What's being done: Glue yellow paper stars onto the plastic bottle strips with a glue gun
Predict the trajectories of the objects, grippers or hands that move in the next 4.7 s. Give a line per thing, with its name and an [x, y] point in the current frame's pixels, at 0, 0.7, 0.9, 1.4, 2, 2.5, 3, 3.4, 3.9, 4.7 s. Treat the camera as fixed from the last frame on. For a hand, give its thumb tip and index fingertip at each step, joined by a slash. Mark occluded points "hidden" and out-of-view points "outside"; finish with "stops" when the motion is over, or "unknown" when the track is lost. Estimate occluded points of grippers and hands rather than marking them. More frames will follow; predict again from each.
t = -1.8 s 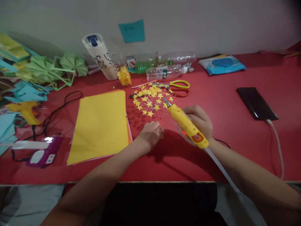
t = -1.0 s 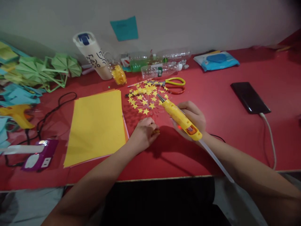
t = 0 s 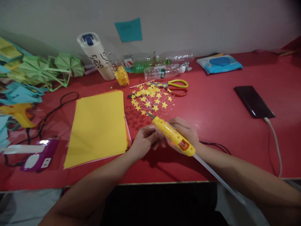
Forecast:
yellow glue gun with red light: [173, 135] [175, 132] [179, 132] [175, 131] [175, 131] [175, 131] [174, 130] [183, 123] [179, 132] [171, 117]
yellow paper star: hidden [162, 130] [158, 127] [144, 117] [145, 116] [145, 117] [145, 116] [161, 129] [162, 133] [158, 121]
left hand: [165, 129]/[163, 138] [167, 132]/[163, 135] [158, 128]/[157, 132] [146, 118]/[145, 121] [145, 119]/[146, 121] [145, 119]/[146, 122] [143, 119]/[146, 122] [160, 132]/[157, 131] [162, 133]/[161, 138] [159, 133]/[155, 116]
right hand: [166, 132]/[166, 136] [166, 130]/[168, 134] [166, 132]/[167, 132] [164, 133]/[172, 138] [164, 133]/[174, 138] [163, 132]/[174, 139] [163, 132]/[173, 138] [168, 126]/[167, 127] [166, 130]/[166, 132] [162, 117]/[164, 118]

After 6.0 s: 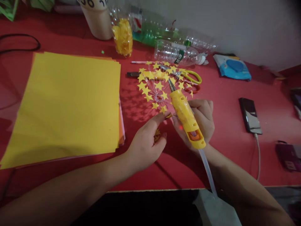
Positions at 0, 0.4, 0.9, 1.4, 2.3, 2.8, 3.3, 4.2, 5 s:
yellow glue gun with red light: [187, 117] [187, 118] [205, 136] [199, 138] hidden hidden [236, 117] [188, 143] [194, 143]
left hand: [164, 133]/[170, 114] [164, 133]/[171, 115] [165, 132]/[170, 113] [166, 132]/[169, 114] [162, 130]/[165, 110] [155, 125]/[153, 122] [151, 132]/[152, 131] [174, 144]/[168, 140] [174, 143]/[174, 142]
right hand: [180, 113]/[177, 117] [178, 114]/[177, 117] [180, 132]/[180, 132] [181, 133]/[178, 134] unknown

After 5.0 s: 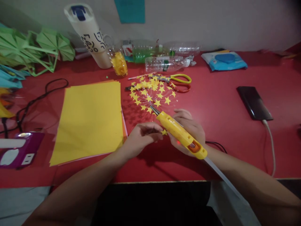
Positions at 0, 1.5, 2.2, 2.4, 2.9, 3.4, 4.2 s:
yellow paper star: [164, 132] [144, 114] stops
left hand: [163, 136]/[163, 135] [142, 116]/[145, 121] stops
right hand: [167, 129]/[169, 133] [164, 134]/[173, 137] stops

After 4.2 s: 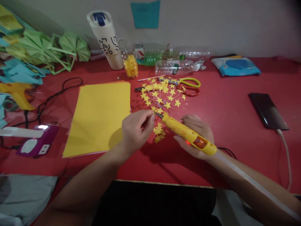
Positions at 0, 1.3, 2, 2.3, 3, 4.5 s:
yellow glue gun with red light: [188, 134] [195, 118] [187, 123] [188, 125] [190, 126] [208, 128]
yellow paper star: [155, 112] hidden [169, 120] [172, 119] [171, 117] [172, 116]
left hand: [152, 115]/[155, 120] [172, 140]/[172, 119] [169, 134]/[179, 118] [168, 134]/[176, 117] [165, 134]/[176, 120] [169, 130]/[172, 116]
right hand: [174, 134]/[182, 139] [180, 118]/[183, 121] [179, 116]/[177, 120] [180, 117]/[178, 121] [179, 118]/[177, 122] [182, 124]/[185, 127]

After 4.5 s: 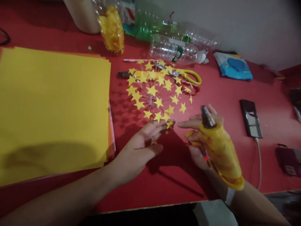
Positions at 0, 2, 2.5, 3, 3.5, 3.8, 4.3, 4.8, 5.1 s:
yellow glue gun with red light: [222, 154] [211, 105] [212, 109] [212, 105] [213, 117] [219, 117] [231, 119] [233, 125] [226, 131]
cut plastic bottle decorated with stars: [158, 93] [156, 93] [157, 92] [157, 93] [157, 92] [162, 92] [164, 93] stops
yellow paper star: [170, 124] [164, 121] [164, 121] [164, 121] hidden hidden hidden hidden hidden
left hand: [165, 145]/[170, 123] [150, 111]/[123, 92] [157, 122]/[136, 87] [124, 97]/[119, 87] [124, 82]/[129, 79] [119, 78]/[129, 80] [155, 150]/[159, 153] [149, 138]/[146, 136] [148, 137]/[147, 137]
right hand: [184, 139]/[186, 143] [191, 110]/[188, 109] [193, 113]/[193, 105] [196, 110]/[186, 104] [196, 120]/[189, 101] [201, 120]/[194, 105] [208, 118]/[196, 117] [211, 126]/[197, 121] [202, 133]/[193, 126]

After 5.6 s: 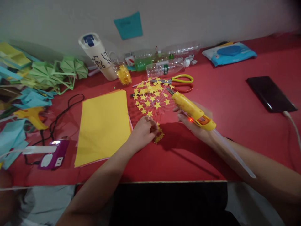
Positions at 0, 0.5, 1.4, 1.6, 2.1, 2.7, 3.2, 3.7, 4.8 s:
yellow glue gun with red light: [193, 110] [178, 130] [183, 129] [179, 131] [178, 131] [178, 131] [178, 130] [190, 127] [178, 116]
yellow paper star: hidden [167, 133] [145, 116] [146, 117] [146, 115] [145, 115] [145, 115] [159, 123] [154, 114]
left hand: [156, 130]/[157, 132] [168, 131]/[164, 132] [145, 118]/[145, 119] [146, 119]/[147, 119] [146, 118]/[147, 120] [145, 118]/[147, 120] [146, 118]/[146, 120] [157, 124]/[156, 128] [156, 118]/[156, 114]
right hand: [176, 115]/[176, 114] [167, 130]/[174, 133] [169, 132]/[174, 134] [166, 134]/[175, 137] [166, 133]/[178, 138] [164, 133]/[179, 137] [164, 134]/[179, 137] [174, 123]/[176, 126] [166, 115]/[169, 118]

